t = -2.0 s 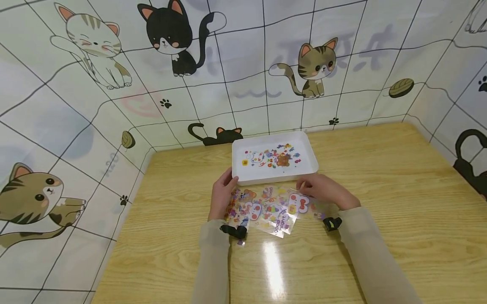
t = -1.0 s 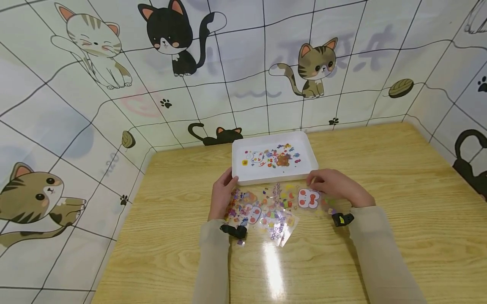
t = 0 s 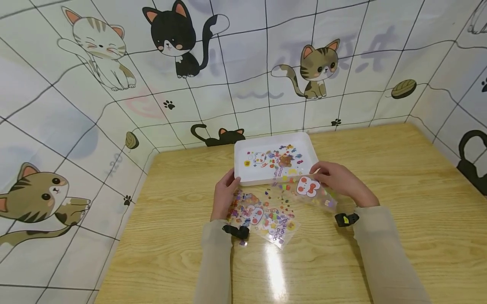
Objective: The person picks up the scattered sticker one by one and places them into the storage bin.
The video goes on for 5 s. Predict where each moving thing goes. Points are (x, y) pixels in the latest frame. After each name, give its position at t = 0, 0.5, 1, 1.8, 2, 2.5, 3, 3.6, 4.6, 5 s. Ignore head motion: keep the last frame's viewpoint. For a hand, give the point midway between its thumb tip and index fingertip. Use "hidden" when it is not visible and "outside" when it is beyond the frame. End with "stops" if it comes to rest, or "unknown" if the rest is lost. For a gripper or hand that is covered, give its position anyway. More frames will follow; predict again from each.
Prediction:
clear sticker sheet with white cartoon face and red bow: (307, 187) (303, 179) (296, 171) (286, 161) (283, 159) (277, 159) (273, 165) (271, 170) stops
right hand: (316, 176) (314, 167) (307, 160) (295, 149) (290, 148) (285, 148) (280, 152) (278, 159) stops

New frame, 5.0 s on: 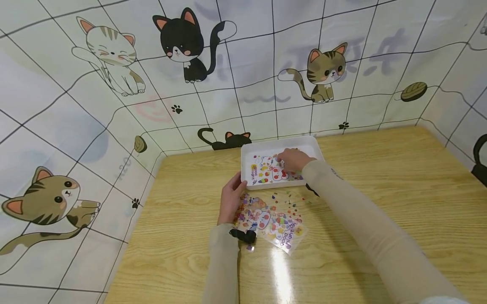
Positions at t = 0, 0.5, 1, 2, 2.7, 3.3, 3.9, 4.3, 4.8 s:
right hand: (283, 166) (286, 162) (286, 158) (300, 164) (306, 175) (307, 186) (304, 197) (303, 201) (304, 205)

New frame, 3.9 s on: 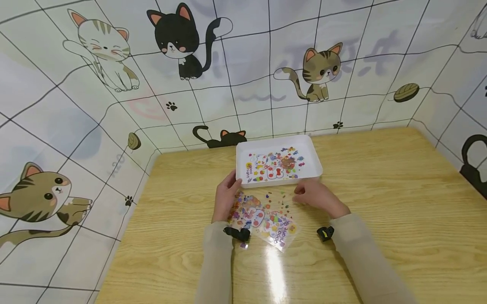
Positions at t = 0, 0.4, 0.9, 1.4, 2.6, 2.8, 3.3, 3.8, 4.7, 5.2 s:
clear sheet of small colorful stickers: (275, 203) (275, 203) (275, 203) (275, 203) (275, 203) (276, 202) (276, 202) (278, 201) (285, 198) (291, 189)
right hand: (298, 196) (298, 200) (298, 203) (299, 204) (293, 206) (293, 205) (291, 202) (294, 194) (303, 183) (306, 180)

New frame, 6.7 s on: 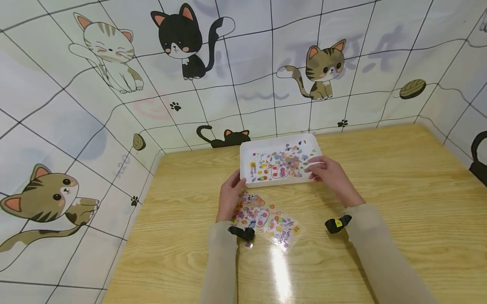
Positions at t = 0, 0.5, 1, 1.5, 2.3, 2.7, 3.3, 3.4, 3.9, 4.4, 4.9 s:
right hand: (313, 164) (311, 154) (308, 151) (308, 151) (311, 158) (311, 160) (309, 162) (309, 161) (304, 156) (303, 157) (305, 164)

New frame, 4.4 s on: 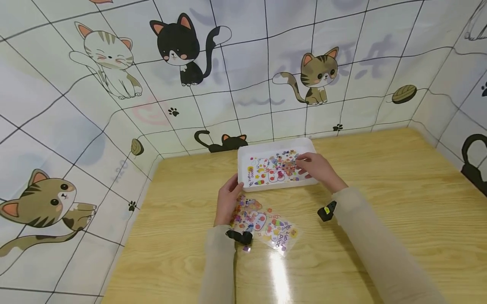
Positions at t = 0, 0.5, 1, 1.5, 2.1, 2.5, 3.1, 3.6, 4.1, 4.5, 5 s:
clear sticker sheet with white cartoon face and red bow: (261, 223) (261, 223) (261, 223) (261, 223) (261, 223) (261, 223) (261, 223) (262, 216) (263, 215) stops
right hand: (299, 160) (301, 167) (304, 170) (297, 177) (292, 203) (292, 207) (280, 209) (284, 204) (290, 215) (292, 213) (293, 209)

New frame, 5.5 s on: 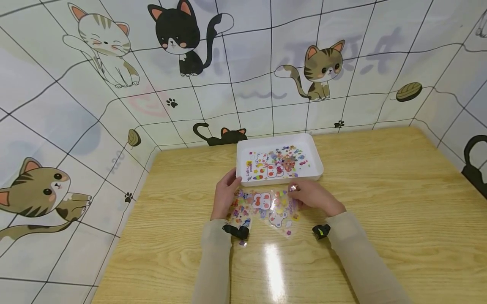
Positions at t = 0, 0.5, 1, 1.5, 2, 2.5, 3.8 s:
clear sticker sheet with white cartoon face and red bow: (264, 201) (268, 198) (276, 196) (282, 193) (284, 194) (287, 191) (283, 172)
right hand: (292, 194) (296, 188) (305, 184) (312, 181) (314, 181) (317, 179) (316, 166)

